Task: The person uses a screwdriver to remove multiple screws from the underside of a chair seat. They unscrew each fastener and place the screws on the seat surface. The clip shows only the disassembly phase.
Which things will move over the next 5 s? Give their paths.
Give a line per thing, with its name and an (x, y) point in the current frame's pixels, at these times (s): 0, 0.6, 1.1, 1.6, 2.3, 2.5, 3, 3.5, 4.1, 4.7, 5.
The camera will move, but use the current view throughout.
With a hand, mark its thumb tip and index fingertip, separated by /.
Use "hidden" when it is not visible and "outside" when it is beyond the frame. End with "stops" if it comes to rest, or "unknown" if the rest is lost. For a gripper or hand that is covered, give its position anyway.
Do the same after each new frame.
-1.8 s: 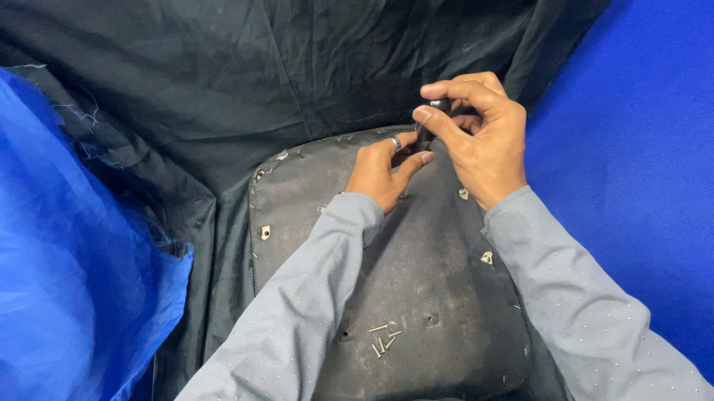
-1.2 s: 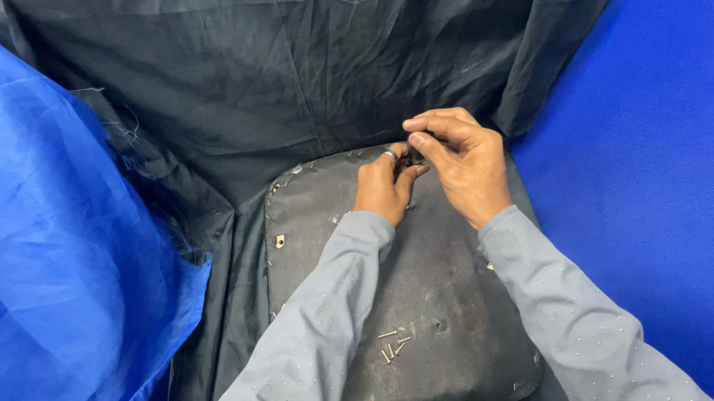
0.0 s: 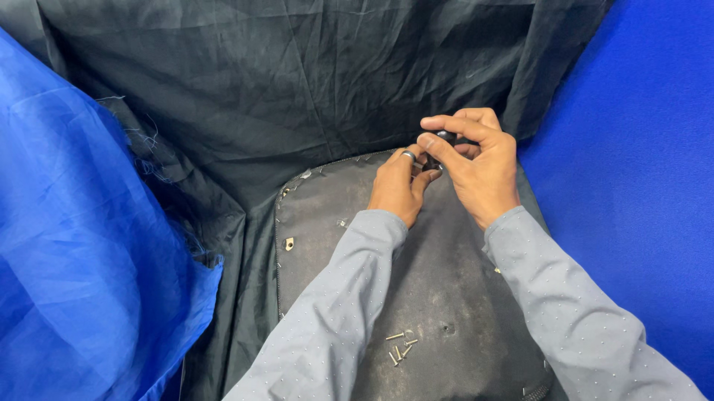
black-handled screwdriver: (433, 163) (430, 163) (425, 163) (421, 163) (427, 167) (432, 164) (425, 167) (417, 170) (422, 170) (425, 162) (420, 172)
left hand: (434, 174)/(427, 156) (416, 282)/(402, 218) stops
right hand: (426, 142)/(427, 123) (428, 142)/(427, 121) (427, 140)/(421, 111) (428, 141)/(424, 124) (427, 140)/(434, 127) (442, 140)/(437, 124) (430, 148)/(423, 124) (411, 152)/(410, 129) (417, 147)/(417, 130) (432, 138)/(421, 119) (410, 153)/(415, 134)

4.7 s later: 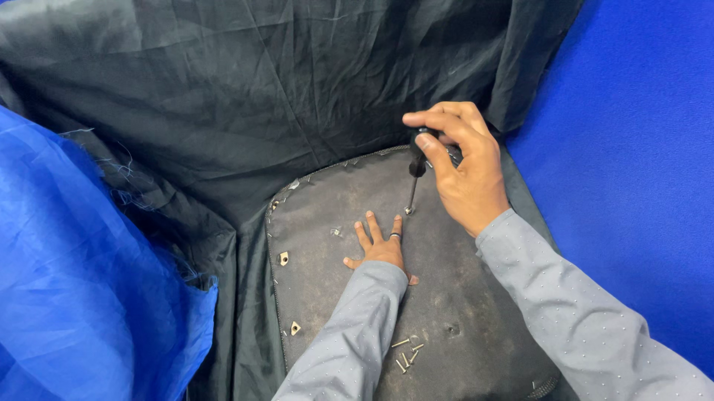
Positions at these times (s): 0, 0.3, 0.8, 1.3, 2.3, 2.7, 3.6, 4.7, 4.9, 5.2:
silver screw: (408, 211) (408, 212) (408, 210) (407, 209) (406, 206) (405, 206) (401, 204) (397, 214) stops
right hand: (422, 140)/(408, 121) (400, 157)/(404, 137) (406, 145)/(408, 128) (402, 146)/(412, 131) (398, 142)/(404, 130) (425, 133)/(408, 115) (397, 144)/(396, 127) (418, 140)/(411, 117) (416, 140)/(405, 118) (404, 134)/(400, 108)

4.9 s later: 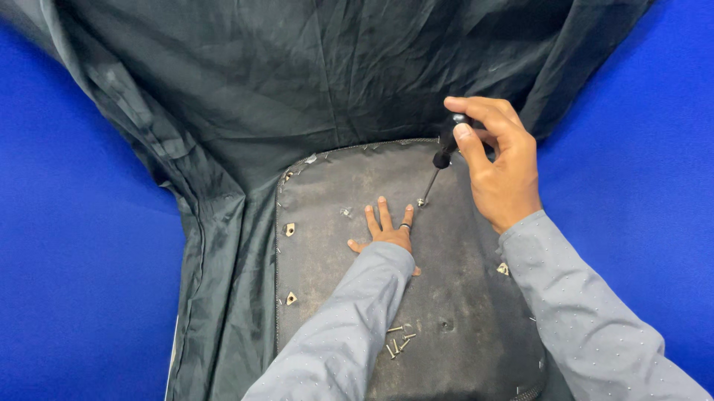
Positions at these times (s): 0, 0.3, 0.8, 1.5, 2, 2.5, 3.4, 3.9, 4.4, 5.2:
black-handled screwdriver: (443, 156) (439, 153) (445, 153) (444, 151) (438, 144) (442, 140) (433, 140) (428, 135) stops
silver screw: (422, 203) (419, 202) (422, 199) (426, 196) (423, 192) (415, 188) (411, 185) stops
left hand: (418, 275)/(411, 205) (417, 276)/(411, 207) (418, 276)/(411, 206) (416, 276)/(412, 200) (417, 272)/(406, 188) (426, 253)/(401, 187) (419, 195)/(414, 185) (420, 194)/(416, 182) (422, 193)/(416, 181) (419, 186)/(415, 180)
right hand: (454, 130)/(448, 106) (444, 122)/(446, 95) (447, 123)/(450, 101) (455, 127)/(448, 108) (455, 125)/(443, 100) (465, 117)/(463, 86) (452, 130)/(445, 97) (448, 112)/(442, 82) (445, 121)/(454, 81) (431, 109)/(439, 72)

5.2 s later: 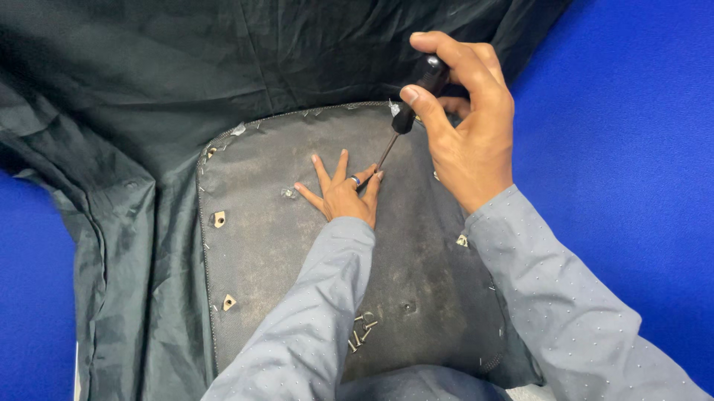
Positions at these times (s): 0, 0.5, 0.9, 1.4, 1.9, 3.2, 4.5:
left hand: (381, 178)/(376, 172) (377, 178)/(373, 174) (376, 178)/(371, 172) (389, 194)/(372, 174) (389, 196)/(369, 173) (414, 147)/(395, 101) (404, 140)/(388, 119)
right hand: (404, 92)/(414, 46) (417, 109)/(420, 62) (424, 101)/(421, 62) (396, 95)/(411, 53) (400, 93)/(412, 64) (411, 87)/(409, 47) (381, 121)/(398, 71)

